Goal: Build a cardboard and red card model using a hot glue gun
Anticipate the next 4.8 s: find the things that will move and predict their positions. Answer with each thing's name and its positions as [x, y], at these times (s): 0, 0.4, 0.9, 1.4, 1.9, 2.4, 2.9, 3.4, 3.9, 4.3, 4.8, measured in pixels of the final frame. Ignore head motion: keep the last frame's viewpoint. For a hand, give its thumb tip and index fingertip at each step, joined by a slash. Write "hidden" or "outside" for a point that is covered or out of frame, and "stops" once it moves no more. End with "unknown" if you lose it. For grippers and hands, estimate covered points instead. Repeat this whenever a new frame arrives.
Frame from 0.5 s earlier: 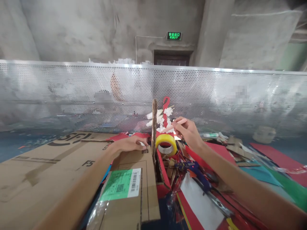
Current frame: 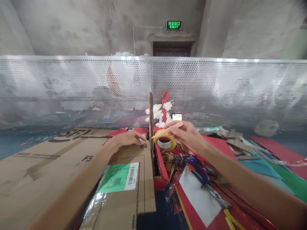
cardboard piece with green label: [126, 185] [124, 186] [122, 186] [121, 187] [123, 187] [123, 187] [125, 187] [124, 188] [99, 198] [103, 198] [102, 196]
pink pen: [167, 130] [154, 159] [154, 158] [155, 158] [155, 158] [154, 158] [166, 146] [173, 138] [159, 162] [154, 167] [145, 163]
red card model with cardboard mast: [159, 163] [159, 163] [159, 163] [159, 163] [159, 163] [159, 163] [159, 163] [159, 163] [146, 168] [143, 166] [138, 163]
left hand: [145, 145]/[146, 143] [145, 144]/[147, 142] [144, 144]/[146, 142] [144, 145]/[146, 143] [143, 146]/[146, 143] [144, 145]/[146, 143] [146, 145]/[147, 144] [145, 145]/[145, 144] [121, 146]/[120, 150] [125, 142]/[124, 146] [123, 141]/[124, 145]
right hand: [168, 129]/[166, 131] [149, 160]/[146, 167] [148, 167]/[147, 169] [149, 172]/[149, 174] [150, 171]/[153, 174] [150, 167]/[155, 172] [156, 155]/[156, 158] [165, 141]/[158, 145] [151, 167]/[145, 163] [149, 193]/[140, 166] [140, 184]/[136, 158]

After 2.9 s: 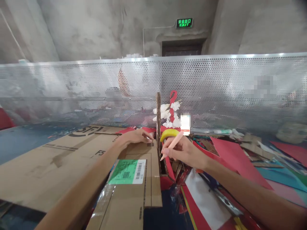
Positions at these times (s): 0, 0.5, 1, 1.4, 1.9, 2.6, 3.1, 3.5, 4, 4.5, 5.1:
cardboard piece with green label: [132, 181] [132, 182] [110, 188] [113, 188] [112, 186] [111, 184] [161, 200] [175, 203] stops
pink pen: [172, 145] [180, 137] [165, 160] [160, 165] [152, 160] [145, 139] [203, 143] [209, 156] [202, 155] stops
red card model with cardboard mast: [165, 168] [165, 168] [152, 165] [150, 164] [145, 160] [143, 143] [130, 147] stops
left hand: [152, 144]/[154, 142] [152, 143]/[152, 142] [129, 143]/[129, 147] [133, 139]/[133, 143] [131, 138]/[132, 142] [129, 130]/[128, 135] [173, 148]/[168, 152] [180, 155]/[179, 156] [181, 157]/[182, 161] stops
right hand: [162, 153]/[162, 155] [171, 140]/[164, 144] [158, 165]/[152, 160] [154, 188]/[146, 163] [147, 179]/[144, 155] [141, 149]/[141, 137] [196, 146]/[194, 140] [201, 154]/[198, 160] [196, 155]/[194, 159] [195, 155]/[190, 159] [196, 155]/[194, 161]

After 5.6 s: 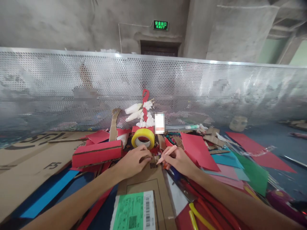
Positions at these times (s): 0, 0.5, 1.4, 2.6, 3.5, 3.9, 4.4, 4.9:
cardboard piece with green label: [141, 206] [136, 203] [136, 203] [136, 201] [136, 202] [136, 202] [137, 204] [136, 204]
pink pen: [167, 154] [164, 153] [164, 154] [164, 153] [163, 158] [164, 157] [167, 164] [167, 167]
left hand: [150, 158]/[151, 162] [145, 153]/[147, 156] stops
right hand: [162, 155]/[163, 160] [161, 152]/[157, 155] [161, 154]/[159, 158] [162, 153]/[161, 155] [162, 157]/[161, 159] [162, 156]/[162, 158] [167, 163]/[164, 165] [167, 165]/[163, 168]

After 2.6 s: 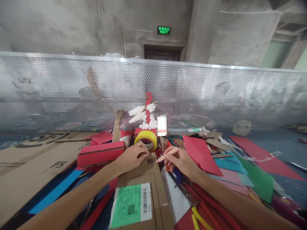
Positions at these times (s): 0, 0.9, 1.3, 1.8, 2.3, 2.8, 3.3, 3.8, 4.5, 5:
cardboard piece with green label: [138, 203] [138, 203] [138, 203] [139, 205] [138, 206] [138, 206] [138, 206] [138, 207] stops
pink pen: [167, 155] [166, 160] [166, 159] [170, 166] [170, 169] [170, 172] [172, 172] [172, 176] [173, 185] [174, 184]
right hand: [165, 155]/[164, 157] [164, 159]/[164, 161] [165, 158]/[164, 160] [170, 165]/[166, 167] [170, 168]/[166, 170] [171, 170]/[167, 173] [172, 171]/[168, 174] [173, 175]/[169, 178] [176, 183]/[170, 187] [177, 185]/[170, 188]

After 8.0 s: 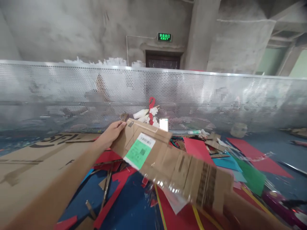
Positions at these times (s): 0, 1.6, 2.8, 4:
cardboard piece with green label: [166, 165] [148, 122] [125, 126] [127, 125]
blue hot glue gun: [170, 161] [170, 161] [176, 167] [180, 168]
left hand: [129, 123]/[126, 128] [141, 136]/[141, 136] [124, 144]/[125, 146] [127, 144]/[126, 147]
right hand: [181, 166]/[174, 172] [185, 161]/[183, 162] [182, 181]/[177, 170] unknown

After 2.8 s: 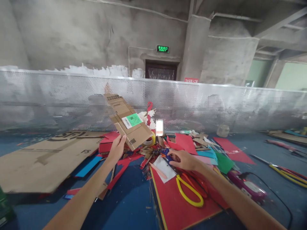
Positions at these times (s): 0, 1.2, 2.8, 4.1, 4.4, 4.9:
yellow-handled scissors: [179, 180] hidden [157, 153] [159, 157] stops
left hand: [128, 136]/[128, 138] [130, 136]/[129, 139] [135, 137]/[132, 133] [139, 140]/[136, 135] stops

